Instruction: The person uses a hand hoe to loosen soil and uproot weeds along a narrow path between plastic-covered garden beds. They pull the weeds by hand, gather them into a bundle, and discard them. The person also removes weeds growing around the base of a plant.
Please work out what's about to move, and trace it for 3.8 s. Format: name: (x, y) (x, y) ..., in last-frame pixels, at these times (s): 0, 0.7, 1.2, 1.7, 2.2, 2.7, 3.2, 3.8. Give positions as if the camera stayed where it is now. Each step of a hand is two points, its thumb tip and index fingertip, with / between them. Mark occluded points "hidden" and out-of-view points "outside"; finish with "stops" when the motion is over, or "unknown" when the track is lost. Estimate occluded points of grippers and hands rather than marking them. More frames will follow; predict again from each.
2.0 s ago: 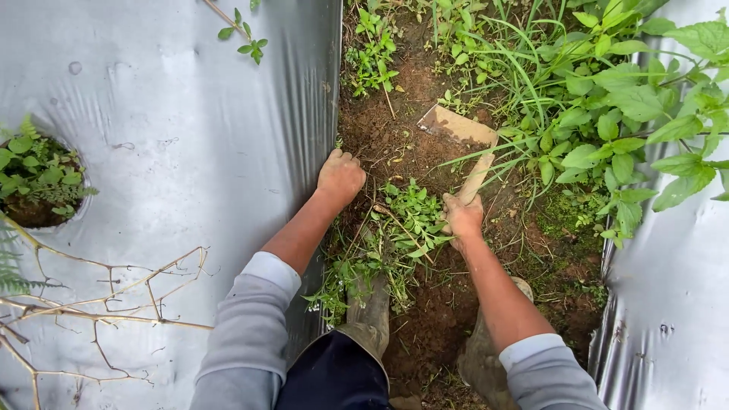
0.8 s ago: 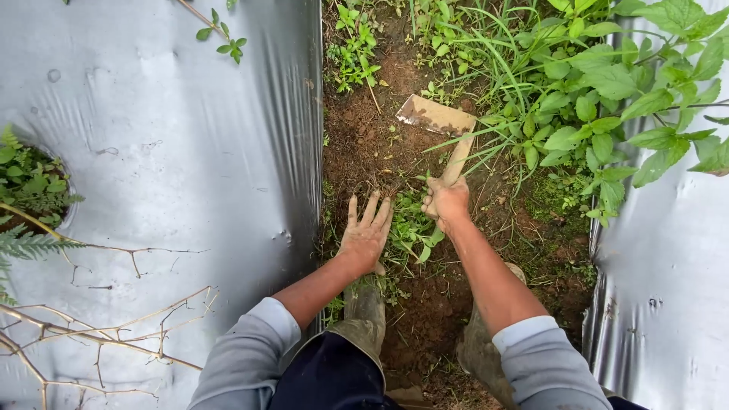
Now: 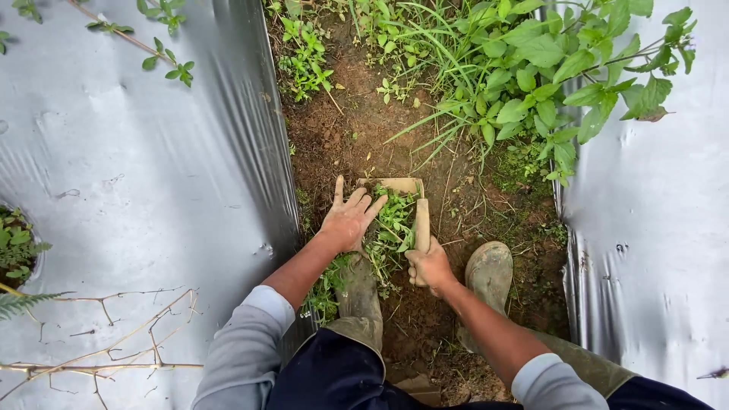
hand hoe with wooden handle: (423, 205) (464, 191) (466, 192) (469, 203) stops
bundle of leafy weeds and grass: (382, 231) (383, 236) (350, 165) (375, 222) (366, 188) (573, 198) outside outside
left hand: (365, 257)/(385, 196) (374, 260)/(378, 203) (365, 169)/(339, 126) (385, 232)/(370, 193) (407, 195)/(368, 152) (535, 173)/(566, 205) outside outside
right hand: (409, 253)/(416, 248) (432, 227)/(440, 228) (433, 229)/(441, 230) (405, 266)/(427, 238) (429, 221)/(432, 216) (687, 310)/(710, 233) outside outside

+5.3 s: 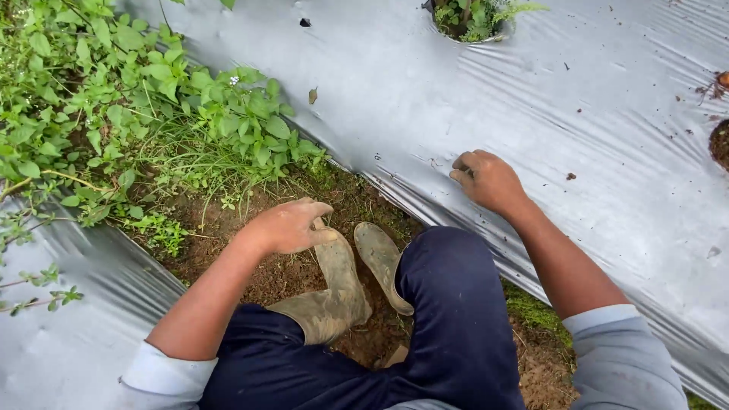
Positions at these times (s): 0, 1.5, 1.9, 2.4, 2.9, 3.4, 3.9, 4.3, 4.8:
clump of ferny weeds: (484, 17) (474, 20) outside (501, 4) (472, 20) outside outside outside outside
left hand: (339, 234)/(332, 213) (459, 99)/(458, 52) (459, 102)/(461, 56) (461, 103)/(463, 54) (462, 103)/(464, 52) (461, 100)/(465, 48) stops
right hand: (452, 176)/(458, 171) (503, 28)/(496, 35) (498, 26)/(509, 37) (495, 35)/(499, 28) (484, 41)/(487, 37) (507, 17)/(509, 10) outside outside (512, 8)/(515, 17)

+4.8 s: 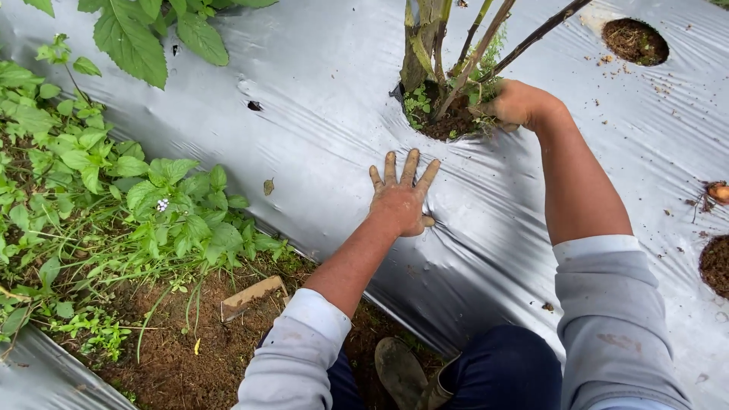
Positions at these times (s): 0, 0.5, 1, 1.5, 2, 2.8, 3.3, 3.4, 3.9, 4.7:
clump of ferny weeds: (484, 82) (410, 156) (383, 104) (392, 135) (380, 112) (422, 156) (393, 128) (388, 118) (391, 162) (543, 111)
right hand: (485, 108)/(490, 115) (437, 149)/(426, 128) (419, 114)/(425, 99) (427, 131)/(420, 98) (412, 124)/(413, 104) (451, 154)/(438, 136) (424, 127)/(426, 117) (424, 120)/(430, 104) (426, 148)/(424, 129) (510, 116)/(516, 116)

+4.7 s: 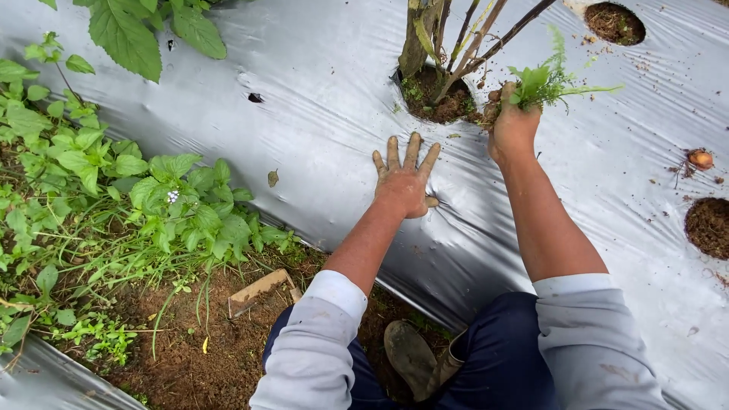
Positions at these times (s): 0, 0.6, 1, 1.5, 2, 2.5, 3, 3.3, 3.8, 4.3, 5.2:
hand hoe with wooden handle: (272, 285) (272, 285) (272, 285) (272, 285) (272, 285) (286, 290) (161, 200) (276, 148) (310, 142) (313, 144) (306, 151)
clump of ferny weeds: (535, 85) outside outside hidden hidden hidden hidden hidden hidden hidden hidden
left hand: (436, 202)/(436, 146) (464, 259)/(480, 228) (455, 282)/(472, 245) (287, 309)/(298, 290) outside outside (252, 384)/(246, 366) (284, 275)/(268, 271) (294, 239)/(292, 250) (298, 241)/(279, 249) (286, 227)/(278, 240)
right hand: (504, 93)/(509, 93) outside outside (502, 327)/(497, 311) (299, 327)/(310, 309) (279, 338)/(297, 318) (206, 285)/(201, 253) (259, 218)/(266, 203) (299, 193)/(302, 179) (305, 196)/(307, 182) (300, 203)/(302, 189)

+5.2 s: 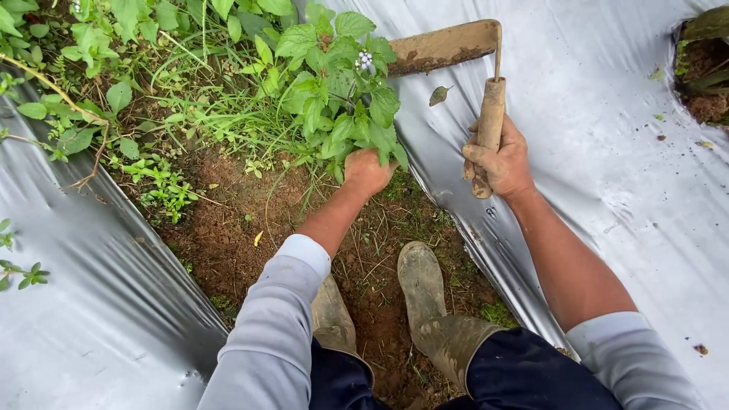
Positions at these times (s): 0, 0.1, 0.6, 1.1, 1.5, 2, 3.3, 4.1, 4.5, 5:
hand hoe with wooden handle: (494, 85) (496, 84) (494, 86) (495, 86) (501, 87) (416, 94) (353, 141) (361, 162) (422, 85) (426, 88)
broadleaf weed with pale flowers: (347, 97) (351, 98) (349, 102) (344, 95) (345, 95) (236, 186) (244, 215) (245, 216) (238, 205) (238, 205)
left hand: (400, 161)/(380, 170) (393, 160)/(380, 174) (372, 172)/(358, 174) (385, 160)/(374, 174) (386, 161)/(376, 172) (328, 165)/(335, 153) (328, 184)/(332, 182) (327, 211)/(338, 203) (354, 192)/(334, 179) (367, 142)/(361, 140)
right hand: (463, 147)/(471, 130) (463, 147)/(471, 129) (463, 149)/(471, 131) (463, 149)/(471, 132) (464, 147)/(473, 130) (388, 156)/(403, 142) (352, 196)/(369, 180) (371, 208)/(380, 193) (406, 141)/(419, 128) (411, 140)/(425, 128)

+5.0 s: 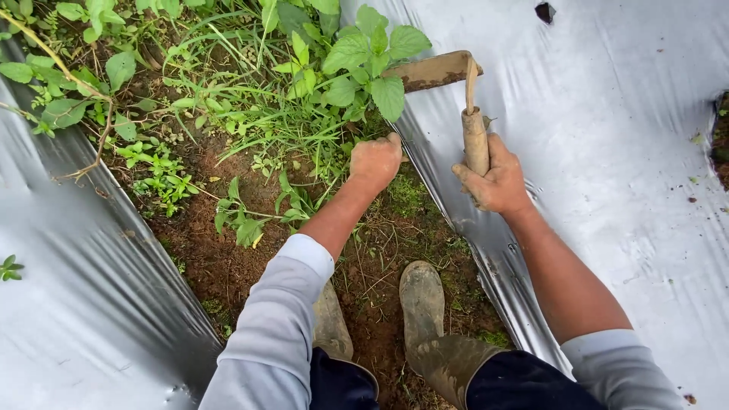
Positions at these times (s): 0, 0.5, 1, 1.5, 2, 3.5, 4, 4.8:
small leafy weed tuft: hidden hidden hidden hidden (333, 166) (345, 177) (347, 171) (338, 180)
left hand: (394, 157)/(387, 153) (353, 158)/(346, 164) (384, 164)/(381, 165) (391, 178)/(385, 176) (396, 184)/(392, 186) (355, 201)/(347, 212) (366, 200)/(356, 206) (364, 263)/(379, 243)

